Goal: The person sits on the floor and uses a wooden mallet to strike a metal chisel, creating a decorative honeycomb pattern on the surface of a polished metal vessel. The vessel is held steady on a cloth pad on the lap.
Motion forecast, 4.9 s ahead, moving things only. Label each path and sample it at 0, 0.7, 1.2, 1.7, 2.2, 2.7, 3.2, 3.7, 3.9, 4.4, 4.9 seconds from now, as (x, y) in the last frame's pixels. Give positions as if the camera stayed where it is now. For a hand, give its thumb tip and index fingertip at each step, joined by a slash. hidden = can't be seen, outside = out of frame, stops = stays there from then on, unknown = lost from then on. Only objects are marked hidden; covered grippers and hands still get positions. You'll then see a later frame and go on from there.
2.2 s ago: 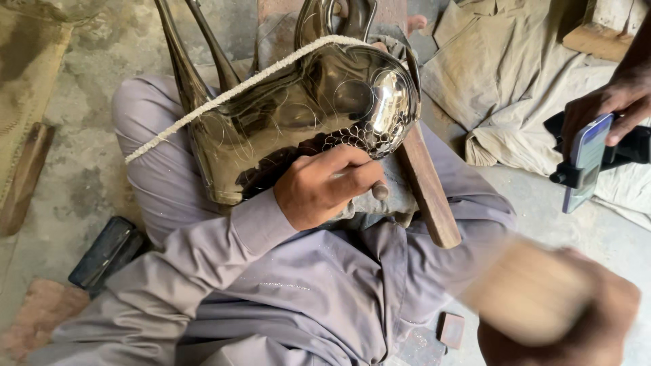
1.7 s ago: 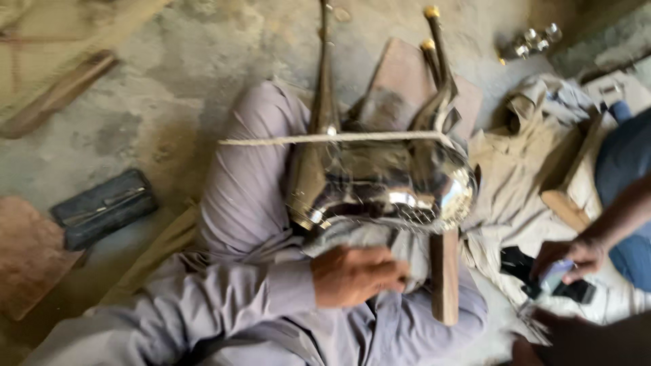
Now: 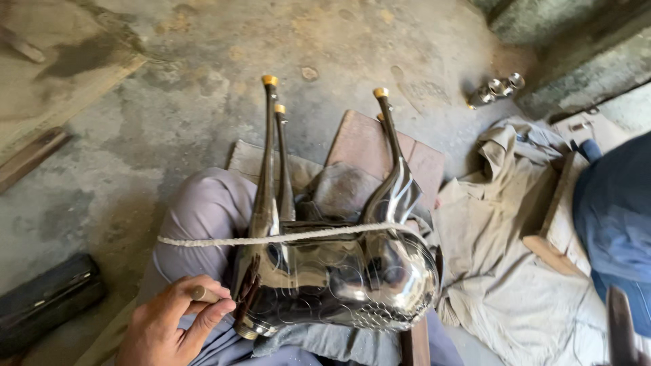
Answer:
wooden mallet stick: (620, 330) outside outside outside outside outside outside outside outside outside outside
metal chisel: (211, 297) (276, 294) (262, 297) (369, 360) outside (332, 324) (257, 309) (310, 312) (287, 300) (230, 276) (240, 315)
left hand: (226, 302)/(217, 288) (287, 310)/(284, 280) (272, 310)/(270, 283) (378, 365)/(381, 358) outside (350, 342)/(347, 336) (275, 324)/(266, 295) (326, 331)/(320, 299) (302, 313)/(293, 282) (245, 278)/(228, 258) (263, 312)/(241, 298)
right hand: (534, 345)/(557, 348) outside outside outside outside outside outside outside outside outside outside

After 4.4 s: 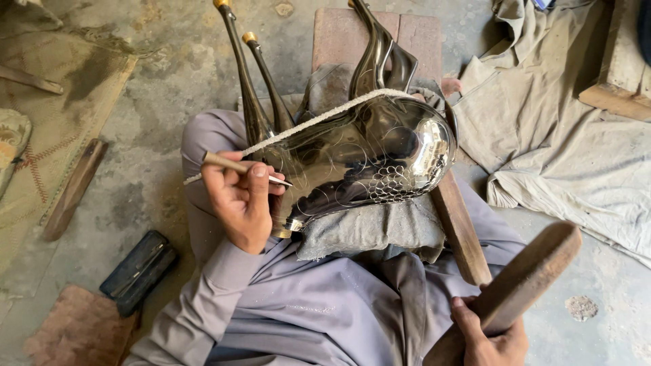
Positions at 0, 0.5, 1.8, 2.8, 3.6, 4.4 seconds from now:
wooden mallet stick: (509, 295) (487, 304) (494, 238) (456, 271) (461, 303) (433, 300)
metal chisel: (246, 170) (267, 201) (378, 179) (411, 209) (414, 231) (428, 238)
left hand: (259, 168)/(239, 156) (288, 195)/(264, 188) (380, 201)/(388, 169) (390, 207)/(417, 203) (389, 215)/(420, 228) (399, 222)/(424, 236)
right hand: (458, 305)/(481, 293) (449, 302)/(466, 300) (469, 271)/(520, 251) (435, 298)/(477, 281) (399, 294)/(438, 288) (377, 279)/(412, 282)

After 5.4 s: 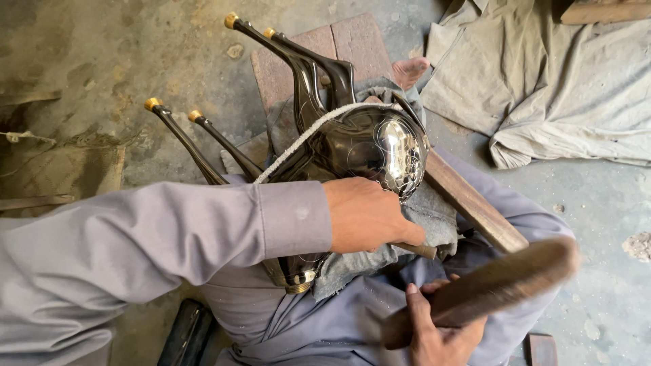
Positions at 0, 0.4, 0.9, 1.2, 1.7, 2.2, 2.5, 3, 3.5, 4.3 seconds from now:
wooden mallet stick: (483, 292) (517, 253) (421, 222) (428, 230) (447, 221) (468, 233) (471, 243) (482, 276) (435, 285) (478, 285)
metal chisel: (415, 248) (390, 218) (339, 213) (317, 227) (344, 220) (368, 213) (390, 214) (424, 241) (415, 265) (427, 239)
left hand: (382, 237)/(413, 240) (367, 228)/(394, 211) (350, 222)/(344, 201) (342, 218)/(336, 200) (364, 228)/(349, 212) (372, 229)/(367, 205) (382, 234)/(392, 203) (398, 233)/(411, 234) (404, 251)/(409, 257) (398, 237)/(415, 232)
right hand: (408, 290)/(445, 276) (448, 273)/(484, 246) (467, 251)/(465, 190) (484, 264)/(464, 201) (478, 254)/(492, 199) (491, 263)/(510, 207) (486, 280)/(517, 237) (415, 290)/(448, 274) (393, 290)/(429, 277) (410, 289)/(441, 280)

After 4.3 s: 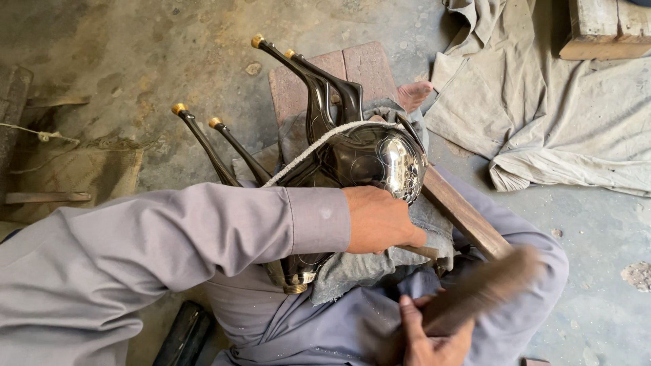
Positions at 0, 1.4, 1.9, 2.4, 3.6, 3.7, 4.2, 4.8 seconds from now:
wooden mallet stick: (468, 300) (455, 235) (494, 260) (484, 303) (501, 222) (485, 228) (507, 233) (497, 235)
metal chisel: (419, 250) (328, 226) (376, 217) (417, 229) (394, 205) (389, 201) (374, 210) (372, 200)
left hand: (392, 247)/(408, 243) (356, 225)/(346, 200) (374, 233)/(386, 201) (386, 226)/(426, 223) (373, 226)/(388, 199) (372, 226)/(381, 198) (364, 232)/(366, 201) (373, 224)/(374, 184)
right hand: (403, 300)/(433, 294) (483, 252)/(493, 203) (508, 279)/(537, 236) (435, 318)/(472, 304) (489, 258)/(528, 229) (499, 251)/(523, 221) (522, 262)/(539, 227) (487, 273)/(517, 222)

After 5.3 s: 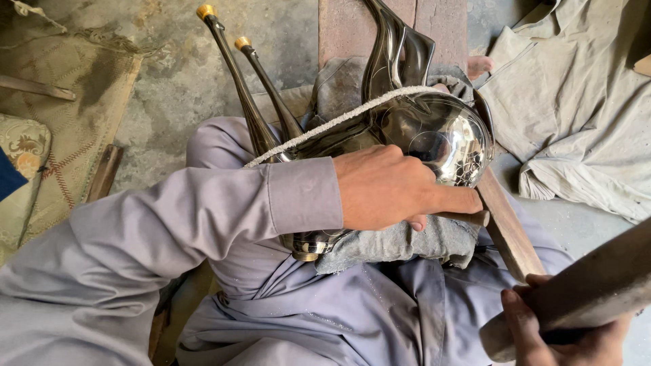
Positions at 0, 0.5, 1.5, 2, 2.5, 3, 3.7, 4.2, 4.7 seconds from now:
wooden mallet stick: (575, 295) (524, 236) (509, 197) (466, 250) (557, 282) (456, 281) (587, 302) (484, 319) (447, 267)
metal chisel: (463, 216) (405, 186) (354, 199) (366, 176) (379, 152) (473, 241) (473, 211) (450, 257) (477, 240)
left hand: (425, 214)/(478, 199) (407, 208)/(414, 171) (376, 199)/(347, 181) (378, 207)/(370, 181) (403, 182)/(391, 140) (441, 223)/(477, 234) (444, 210)/(473, 205) (430, 234)/(437, 239) (445, 224)/(470, 226)
right hand: (514, 291)/(576, 271) (568, 279)/(598, 232) (575, 237)/(543, 165) (529, 266)/(536, 213) (508, 315)/(550, 321) (418, 296)/(444, 300) (483, 311)/(531, 304) (411, 296)/(448, 296) (407, 282)/(435, 279)

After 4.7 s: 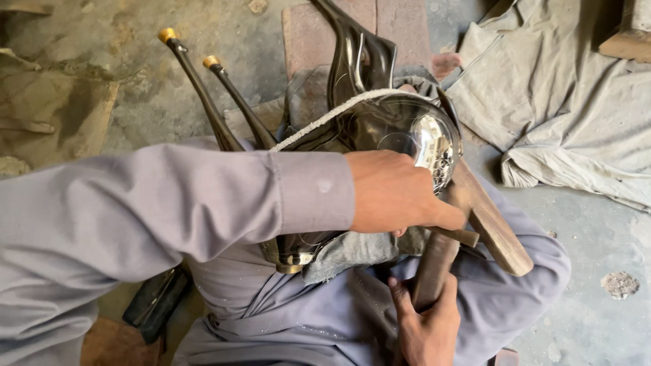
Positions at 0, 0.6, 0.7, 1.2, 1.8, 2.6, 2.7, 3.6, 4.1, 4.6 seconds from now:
wooden mallet stick: (435, 264) (528, 275) (500, 239) (481, 193) (598, 228) (491, 319) (461, 302) (514, 297) (566, 231) (483, 199)
metal chisel: (455, 234) (451, 214) (442, 201) (361, 188) (400, 182) (436, 255) (430, 268) (445, 235) (423, 189) (352, 181)
left hand: (421, 221)/(446, 221) (412, 203)/(441, 203) (406, 193)/(439, 187) (376, 205)/(359, 182) (391, 210)/(397, 173) (406, 236)/(414, 234) (404, 246)/(404, 242) (407, 213)/(445, 223) (386, 191)/(419, 177) (368, 196)/(350, 169)
right hand: (397, 284)/(425, 277) (439, 279)/(485, 267) (470, 272)/(521, 255) (529, 262)/(549, 208) (520, 261)/(547, 250) (409, 300)/(429, 306) (400, 299)/(417, 304) (437, 296)/(482, 288) (495, 269)/(531, 244) (525, 232)/(557, 186)

